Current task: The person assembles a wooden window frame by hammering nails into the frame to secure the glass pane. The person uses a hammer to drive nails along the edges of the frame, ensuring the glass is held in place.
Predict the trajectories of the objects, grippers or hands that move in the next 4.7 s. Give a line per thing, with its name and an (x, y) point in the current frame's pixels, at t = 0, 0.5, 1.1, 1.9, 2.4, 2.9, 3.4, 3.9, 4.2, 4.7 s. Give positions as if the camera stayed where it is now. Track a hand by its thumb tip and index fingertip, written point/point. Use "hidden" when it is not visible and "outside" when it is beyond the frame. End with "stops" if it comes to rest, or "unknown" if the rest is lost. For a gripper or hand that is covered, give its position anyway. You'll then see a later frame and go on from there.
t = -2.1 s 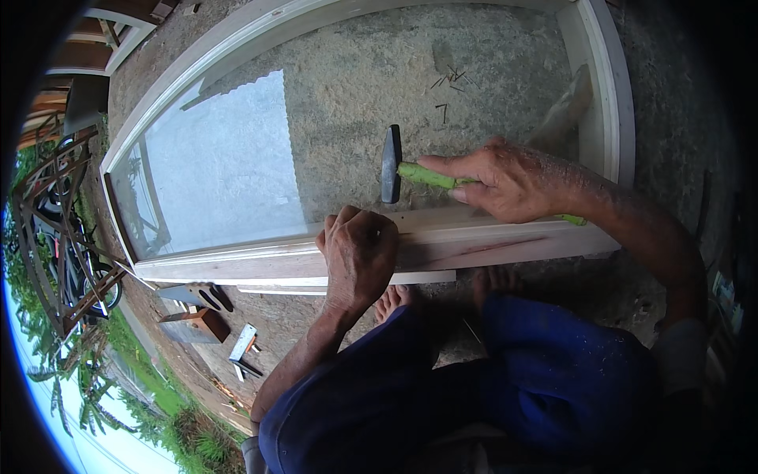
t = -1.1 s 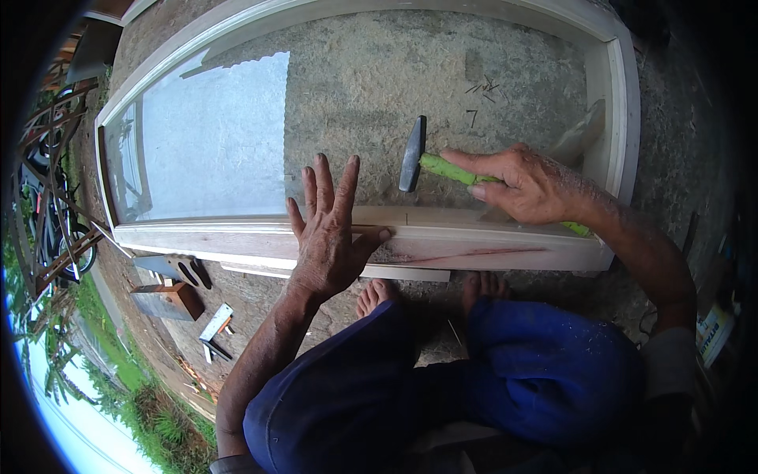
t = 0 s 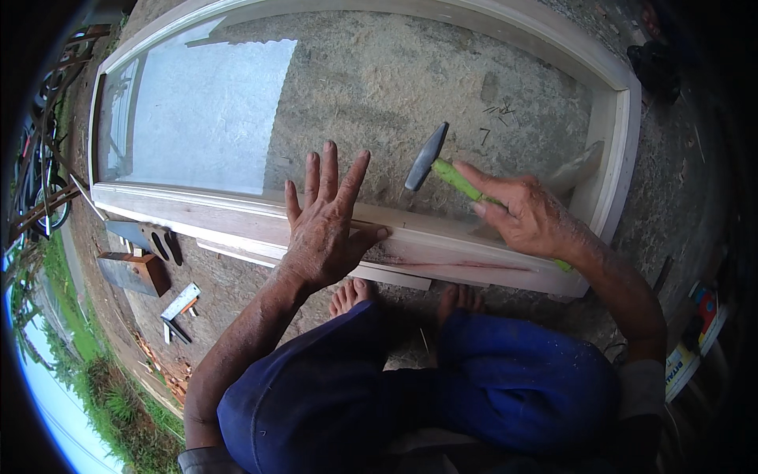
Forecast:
hammer with green handle: (471, 191) (465, 187) (459, 212) (689, 214) (696, 222) (703, 216) (640, 200) (456, 158) (432, 132) (340, 136)
right hand: (479, 210)/(458, 166) (472, 212)/(446, 171) (469, 226)/(439, 191) (686, 239)/(695, 185) (693, 238)/(702, 189) (700, 231)/(710, 183) (641, 220)/(644, 157) (463, 189)/(449, 118) (438, 151)/(420, 99) (349, 152)/(333, 110)

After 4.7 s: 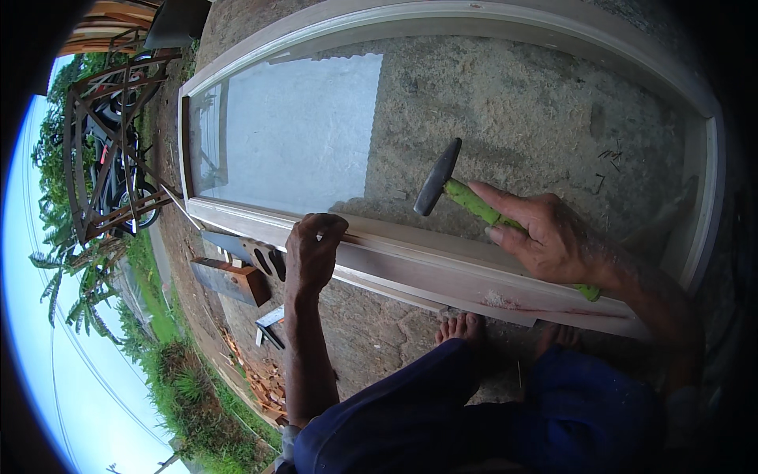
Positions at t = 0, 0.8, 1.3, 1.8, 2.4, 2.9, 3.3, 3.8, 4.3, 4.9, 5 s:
hammer with green handle: (488, 213) (417, 209) (407, 209) (392, 218) (388, 214) (383, 210) (382, 224) (368, 253) (324, 302) (356, 233) (355, 238)
left hand: (341, 224)/(339, 222) (346, 228)/(346, 227) (345, 227)/(347, 227) (342, 231)/(344, 229) (335, 233)/(337, 231) (331, 230)/(332, 231) (333, 246)/(286, 197) (314, 265)/(285, 213) (305, 272)/(272, 219) (312, 271)/(279, 214) (317, 271)/(278, 212)
right hand: (498, 233)/(478, 182) (417, 218)/(396, 184) (405, 218)/(387, 187) (395, 218)/(374, 188) (386, 223)/(368, 194) (381, 219)/(357, 190) (382, 234)/(364, 202) (380, 269)/(354, 229) (355, 305)/(305, 293) (356, 250)/(349, 212) (352, 253)/(341, 214)

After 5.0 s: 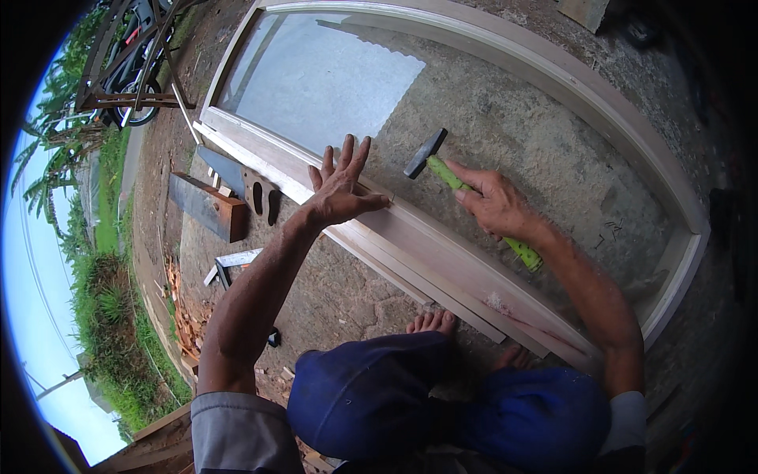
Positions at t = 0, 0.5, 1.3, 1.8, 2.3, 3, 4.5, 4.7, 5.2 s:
hammer with green handle: (458, 185) (449, 194) (441, 198) (439, 201) (440, 197) (665, 389) (399, 91) (376, 82) (337, 90)
right hand: (456, 194)/(449, 163) (455, 201)/(443, 175) (444, 192)/(432, 163) (441, 196)/(436, 166) (441, 207)/(431, 179) (645, 414)/(684, 360) (405, 107)/(398, 71) (377, 93)/(377, 65) (337, 97)/(340, 75)

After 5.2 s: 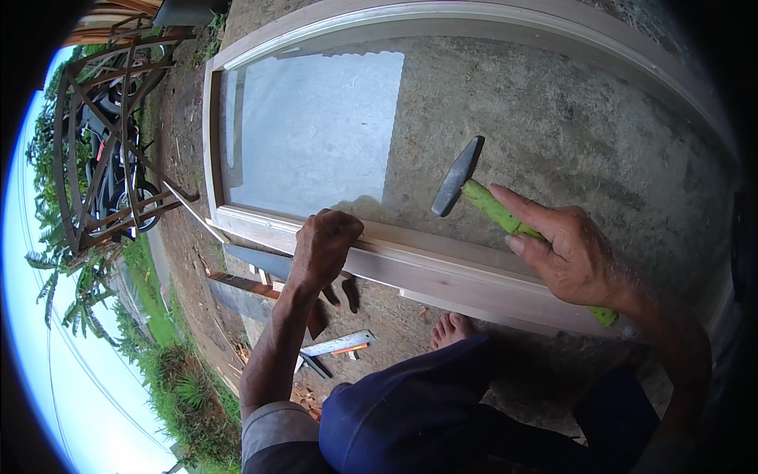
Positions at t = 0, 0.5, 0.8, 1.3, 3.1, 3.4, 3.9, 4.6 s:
hammer with green handle: (507, 220) (457, 224) (431, 218) (417, 221) (413, 232) (404, 242) (377, 234) (377, 260)
left hand: (359, 225)/(353, 225) (343, 235)/(344, 238) (340, 234)/(339, 235) (342, 242)/(347, 241) (359, 255)/(354, 244) (344, 269)/(299, 210) (324, 281)/(285, 226) (327, 277)/(289, 221)
right hand: (515, 239)/(494, 183) (460, 241)/(440, 196) (432, 233)/(414, 193) (413, 235)/(397, 196) (415, 247)/(395, 215) (399, 252)/(378, 217) (373, 248)/(363, 208) (374, 265)/(355, 231)

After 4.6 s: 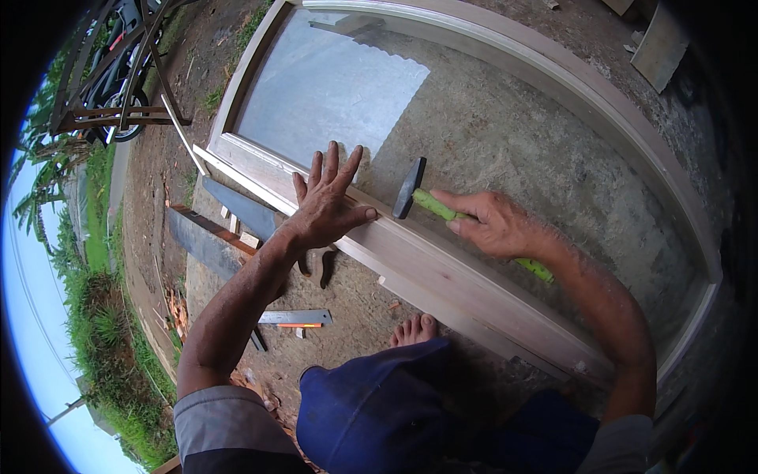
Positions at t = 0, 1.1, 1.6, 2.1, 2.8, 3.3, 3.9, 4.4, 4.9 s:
hammer with green handle: (452, 214) (460, 197) (480, 267) (568, 375) hidden hidden hidden hidden (670, 389)
left hand: (378, 219)/(360, 151) (388, 216)/(364, 151) (361, 306)/(346, 262) (380, 331)/(375, 299) (691, 363)/(691, 358) (701, 343)/(700, 340) (696, 341)/(699, 341) (710, 282)/(714, 278) (281, 176)/(287, 161)
right hand: (453, 217)/(438, 183) (459, 209)/(448, 175) (479, 292)/(476, 229) (561, 398)/(576, 334) unknown

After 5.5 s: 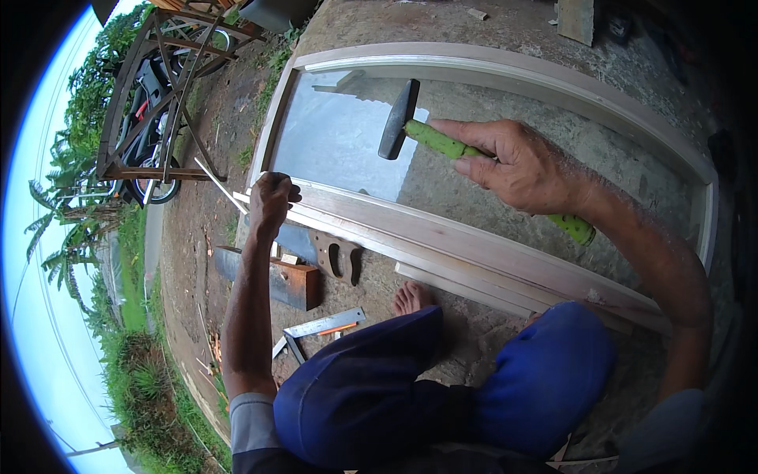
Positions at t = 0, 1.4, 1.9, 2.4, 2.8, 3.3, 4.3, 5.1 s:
hammer with green handle: (464, 152) (380, 127) (373, 128) (357, 136) (348, 140) (346, 142) (350, 129) (330, 138)
left hand: (287, 179)/(291, 181) (335, 149)/(331, 153) (330, 145)/(327, 148) (325, 149)/(323, 153) (322, 149)/(321, 152) (320, 151)/(320, 154) (318, 154)/(306, 135) unknown
right hand: (460, 168)/(442, 135) (376, 126)/(371, 118) (368, 127)/(364, 119) (353, 135)/(349, 130) (344, 138)/(339, 134) (340, 137)/(335, 129) (344, 128)/(341, 121) (324, 139)/(323, 134)

